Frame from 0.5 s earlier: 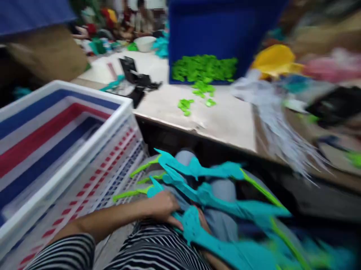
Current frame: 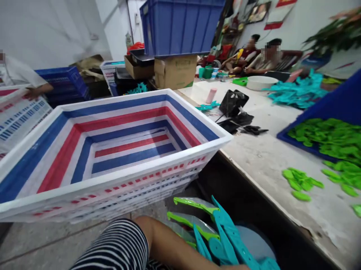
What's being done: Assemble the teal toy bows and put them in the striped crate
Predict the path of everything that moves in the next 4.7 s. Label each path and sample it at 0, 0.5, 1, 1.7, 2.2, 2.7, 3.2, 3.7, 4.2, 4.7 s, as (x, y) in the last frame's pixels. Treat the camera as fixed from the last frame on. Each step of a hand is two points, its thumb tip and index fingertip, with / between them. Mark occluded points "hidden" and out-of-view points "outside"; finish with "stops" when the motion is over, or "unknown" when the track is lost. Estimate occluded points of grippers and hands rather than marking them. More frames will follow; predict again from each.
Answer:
green plastic cap: hidden hidden hidden (306, 199) outside outside outside outside outside outside

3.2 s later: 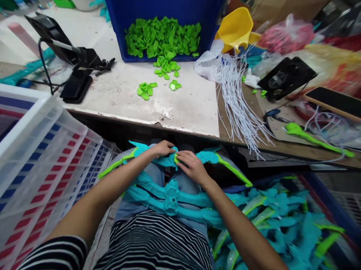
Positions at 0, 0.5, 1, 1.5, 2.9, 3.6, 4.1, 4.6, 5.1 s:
green plastic cap: (175, 86) (175, 86) (175, 86) (175, 86) (188, 111) (180, 163) (179, 166) (177, 161) (174, 157)
left hand: (177, 151)/(177, 153) (181, 153)/(175, 155) (175, 153)/(177, 151) (173, 176)/(181, 163) (182, 161)/(178, 159) (184, 157)/(179, 159) (183, 162)/(176, 160) (176, 164)/(179, 158) (168, 175)/(180, 173)
right hand: (177, 164)/(173, 159) (173, 161)/(171, 157) (172, 160)/(174, 148) (182, 95)/(179, 92) (189, 114)/(184, 110) (180, 169)/(176, 163) (180, 167)/(179, 163) (177, 172)/(180, 159) (265, 157)/(265, 154)

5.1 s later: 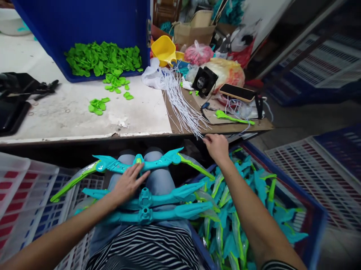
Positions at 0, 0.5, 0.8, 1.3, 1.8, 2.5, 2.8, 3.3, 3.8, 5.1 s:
teal toy bow: (139, 163) (138, 165) (138, 165) (139, 164) (139, 164) (139, 164) (142, 164) (141, 163) (146, 162) (127, 162)
white bow string: (195, 129) (204, 155) (208, 158) (206, 158) (203, 159) (202, 157) (212, 167) (158, 172) (125, 194) (71, 172)
right hand: (205, 139)/(205, 136) (211, 180)/(211, 181) (215, 181)/(214, 182) (214, 183)/(213, 185) (214, 183)/(212, 184) (210, 184)/(208, 183) (212, 185)/(215, 176) (209, 174)/(211, 162) (122, 169)/(113, 162) (119, 162)/(115, 156)

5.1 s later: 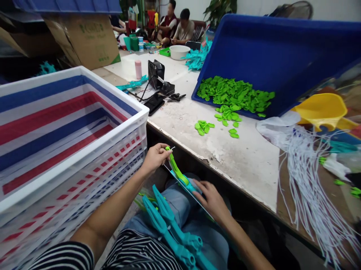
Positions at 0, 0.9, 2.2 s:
teal toy bow: (195, 191) (180, 176) (211, 217)
white bow string: (170, 171) (175, 148) (232, 226)
left hand: (176, 150)/(170, 148) (171, 156)/(176, 156) (171, 153)/(171, 154)
right hand: (194, 187)/(191, 177) (200, 129)/(197, 131) (171, 151)/(168, 152)

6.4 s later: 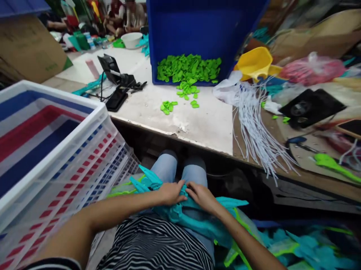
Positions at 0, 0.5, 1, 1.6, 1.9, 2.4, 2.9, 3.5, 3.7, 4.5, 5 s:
teal toy bow: (183, 192) (190, 180) (190, 180) (190, 180) (190, 180) (190, 180) (187, 173) (184, 168) (184, 168) (187, 168) (185, 172)
handful of green plastic caps: hidden (188, 70) (189, 81) (182, 101) (182, 110) stops
green plastic cap: hidden hidden hidden hidden hidden (209, 135) (210, 139) (187, 167) (186, 166) (186, 166) hidden
left hand: (186, 199)/(185, 182) (178, 110)/(178, 106) (183, 74)/(176, 71) (178, 105)/(181, 94) (173, 105)/(176, 96) (173, 130)/(173, 122) (184, 177)/(182, 168) (189, 161)/(184, 164) (191, 161)/(184, 164) (187, 179)/(191, 167) (186, 172)/(185, 169)
right hand: (186, 188)/(185, 190) (196, 99)/(197, 96) (198, 72)/(202, 71) (186, 101)/(184, 99) (195, 111)/(192, 108) (210, 138)/(207, 131) (208, 140)/(207, 136) (186, 170)/(182, 167) (186, 169)/(182, 166) (199, 132)/(197, 128) (209, 127)/(208, 131)

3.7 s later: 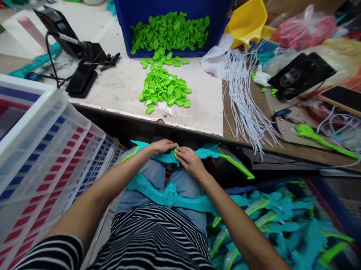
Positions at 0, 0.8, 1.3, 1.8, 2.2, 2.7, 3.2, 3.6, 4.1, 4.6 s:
teal toy bow: (170, 196) (170, 196) (170, 196) (170, 196) (170, 196) (170, 196) (170, 196) (173, 196) (174, 185) (172, 186)
green plastic cap: hidden hidden (196, 115) (190, 130) (179, 160) (178, 161) (176, 154) (175, 157) stops
green plastic cap: (150, 110) (150, 110) (150, 110) (150, 110) (150, 110) (150, 110) (150, 110) (170, 114) (195, 119) (173, 187)
left hand: (181, 147)/(174, 151) (178, 165)/(181, 152) (176, 160)/(175, 156) (183, 152)/(175, 155) (186, 149)/(172, 153) (181, 159)/(175, 155) (172, 161)/(180, 156) (171, 204)/(173, 181) (176, 185)/(173, 177) (179, 170)/(169, 179)
right hand: (176, 156)/(171, 153) (187, 114)/(185, 110) (197, 107)/(197, 112) (190, 134)/(187, 131) (178, 163)/(174, 159) (176, 161)/(180, 148) (170, 134)/(165, 132) (152, 110)/(152, 111) (194, 115)/(194, 112) (174, 190)/(170, 185)

